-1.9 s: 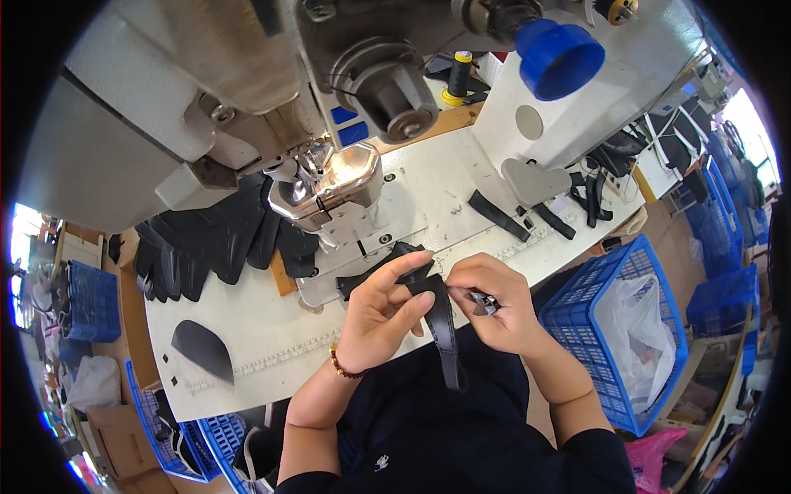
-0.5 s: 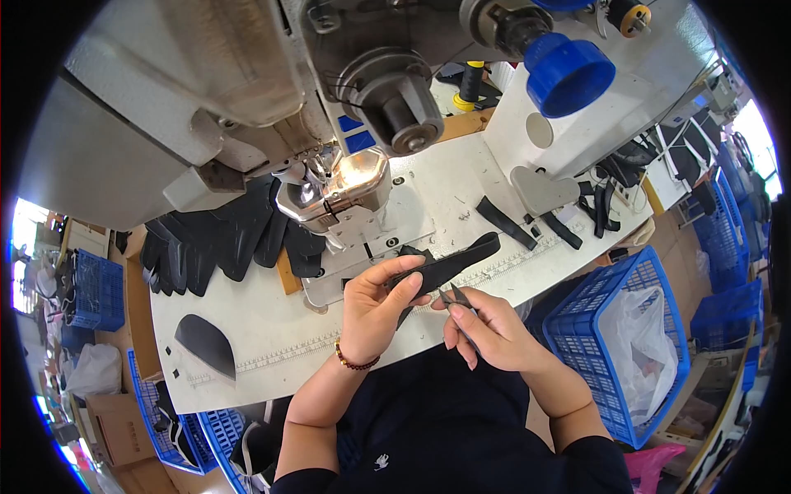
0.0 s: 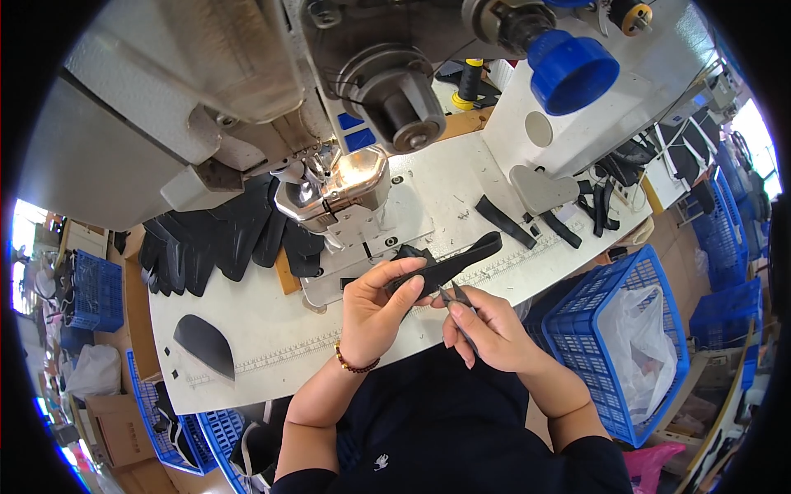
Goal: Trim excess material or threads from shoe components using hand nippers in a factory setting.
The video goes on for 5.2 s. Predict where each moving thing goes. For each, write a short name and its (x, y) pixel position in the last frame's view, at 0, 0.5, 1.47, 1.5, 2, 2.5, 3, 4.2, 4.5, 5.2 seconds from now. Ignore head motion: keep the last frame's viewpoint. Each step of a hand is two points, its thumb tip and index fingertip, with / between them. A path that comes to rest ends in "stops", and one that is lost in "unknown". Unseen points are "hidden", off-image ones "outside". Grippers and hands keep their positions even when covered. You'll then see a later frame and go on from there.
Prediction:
black leather strip with looped end: (450, 266) (449, 265) (459, 287) (458, 288) (438, 317) (438, 315) (445, 317) (448, 313) (444, 309) (448, 300)
metal thread nippers: (461, 308) (492, 307) (506, 276) (501, 280) (483, 298) (475, 305) (481, 297) (497, 310) (467, 309) (480, 313)
left hand: (417, 282)/(421, 262) (417, 283)/(421, 262) (439, 312)/(443, 270) (443, 315)/(445, 269) (429, 288)/(426, 295) (428, 287)/(423, 295) (426, 287)/(432, 302) (431, 290)/(432, 304) (434, 291)/(432, 303) (437, 288)/(439, 296)
right hand: (459, 305)/(437, 309) (455, 305)/(459, 289) (472, 280)/(474, 296) (470, 281)/(472, 297) (459, 305)/(455, 312) (456, 304)/(451, 308) (459, 297)/(455, 298) (468, 299)/(470, 293) (462, 310)/(461, 291) (464, 302)/(467, 285)

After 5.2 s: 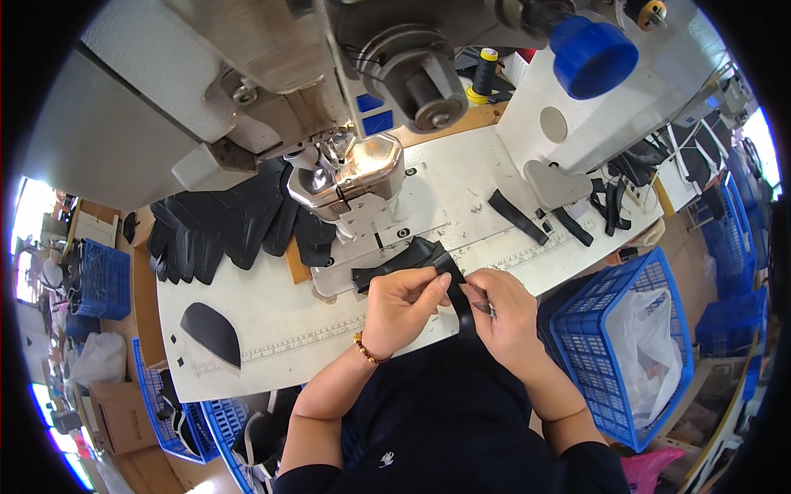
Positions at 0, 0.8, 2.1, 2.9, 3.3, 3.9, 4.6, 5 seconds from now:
black leather strip with looped end: (457, 293) (457, 291) (457, 293) (451, 242) (450, 259) (419, 252) (448, 264) (449, 265)
metal thread nippers: (489, 308) (475, 293) (496, 295) hidden hidden hidden (487, 291) (460, 307)
left hand: (447, 280)/(448, 289) (445, 276)/(444, 282) (442, 267)/(443, 271) (443, 243)/(443, 227) (452, 265)/(449, 247) (413, 253)/(416, 239) (425, 267)/(432, 252) (436, 276)/(435, 254)
right hand: (473, 296)/(477, 278) (480, 292)/(485, 280) (476, 291)/(476, 284) (469, 263)/(463, 245) (475, 271)/(467, 263) (445, 281)/(452, 272) (466, 293)/(471, 279) (467, 294)/(463, 273)

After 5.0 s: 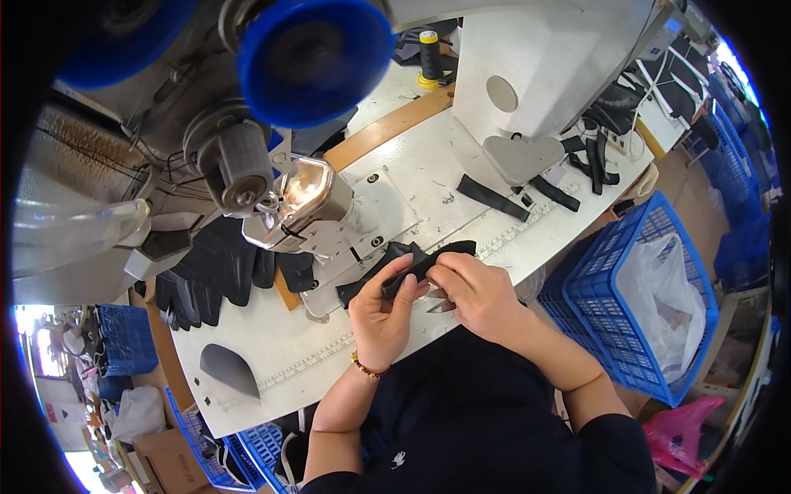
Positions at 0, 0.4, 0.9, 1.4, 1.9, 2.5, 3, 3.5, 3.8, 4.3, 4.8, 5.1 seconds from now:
black leather strip with looped end: (425, 266) (424, 265) (419, 262) (420, 268) (424, 265) (424, 268) (427, 266) (424, 278) (420, 280) (410, 280) (400, 282) (401, 281)
metal thread nippers: (445, 305) (439, 301) (424, 307) (461, 285) (441, 299) (495, 278) (449, 292) (503, 265) (505, 272) (492, 286) (478, 287) (482, 285)
right hand: (452, 290)/(440, 272) (453, 290)/(439, 270) (437, 292)/(435, 282) (459, 286)/(452, 272) (446, 287)/(439, 270) (468, 275)/(469, 267) (443, 293)/(441, 277) (471, 275)/(470, 256) (469, 283)/(460, 268) (462, 303)/(448, 269) (443, 309)/(439, 304) (448, 301)/(445, 304)

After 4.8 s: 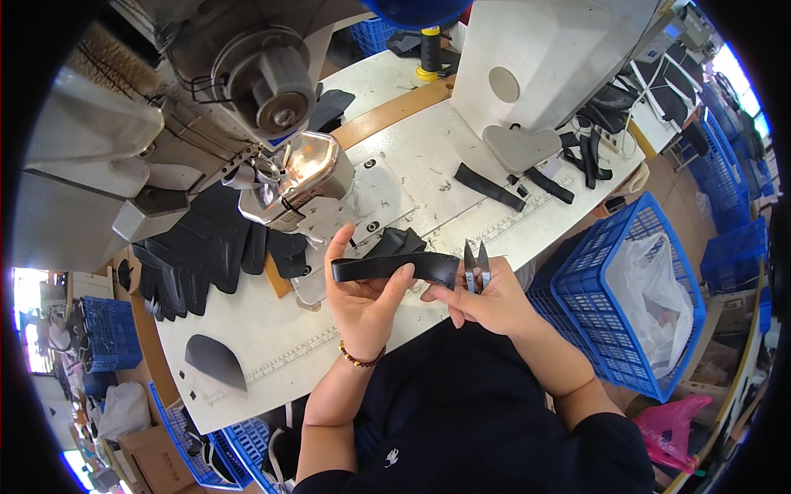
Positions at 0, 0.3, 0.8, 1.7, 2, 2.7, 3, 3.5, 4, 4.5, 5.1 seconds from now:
black leather strip with looped end: (398, 266) (398, 265) (394, 264) (399, 266) (404, 265) (388, 262) (392, 262) (392, 269) (392, 268) (395, 271) (417, 263)
metal thread nippers: (477, 272) (481, 270) (484, 272) (473, 280) (473, 278) (516, 282) (452, 303) (430, 305) (464, 284) (464, 275) (481, 264)
left hand: (408, 271)/(354, 228) (410, 271)/(359, 229) (404, 269)/(363, 232) (411, 274)/(380, 240) (411, 272)/(386, 241) (399, 265)/(383, 244) (402, 266)/(385, 244) (402, 270)/(383, 248) (407, 269)/(385, 244) (427, 285)/(389, 236) (403, 274)/(374, 231)
right hand: (442, 294)/(437, 289) (446, 286)/(443, 290) (450, 282)/(444, 268) (445, 288)/(438, 280) (441, 274)/(443, 270) (470, 273)/(479, 265) (446, 294)/(435, 270) (436, 287)/(429, 270) (444, 278)/(441, 275) (441, 280)/(443, 277) (459, 281)/(452, 285)

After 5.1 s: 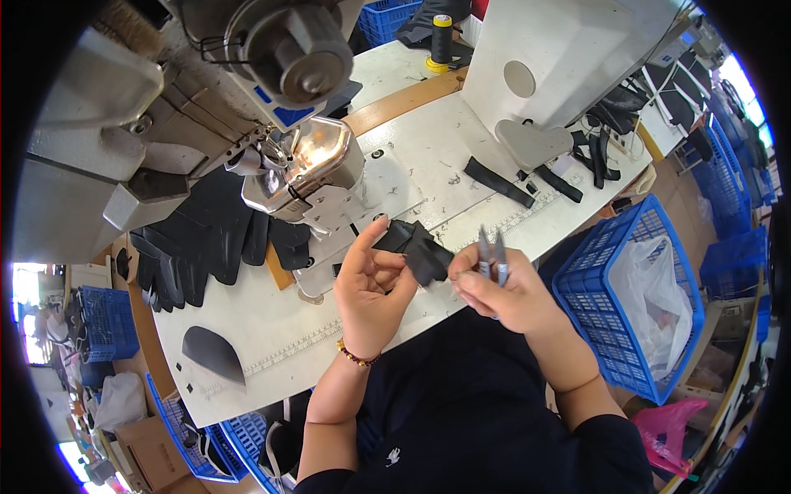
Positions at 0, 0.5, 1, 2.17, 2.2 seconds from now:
black leather strip with looped end: (426, 258) (404, 242) (407, 260) (395, 269) (397, 267)
metal thread nippers: (493, 261) (533, 263) (492, 266) (474, 281) (463, 284)
left hand: (411, 269)/(381, 223) (414, 270)/(390, 233) (429, 278)/(420, 243) (424, 272)/(407, 238) (425, 272)/(407, 237)
right hand: (470, 278)/(462, 282) (485, 279)/(494, 256) (464, 263)/(455, 244) (455, 275)/(453, 250) (456, 279)/(448, 250)

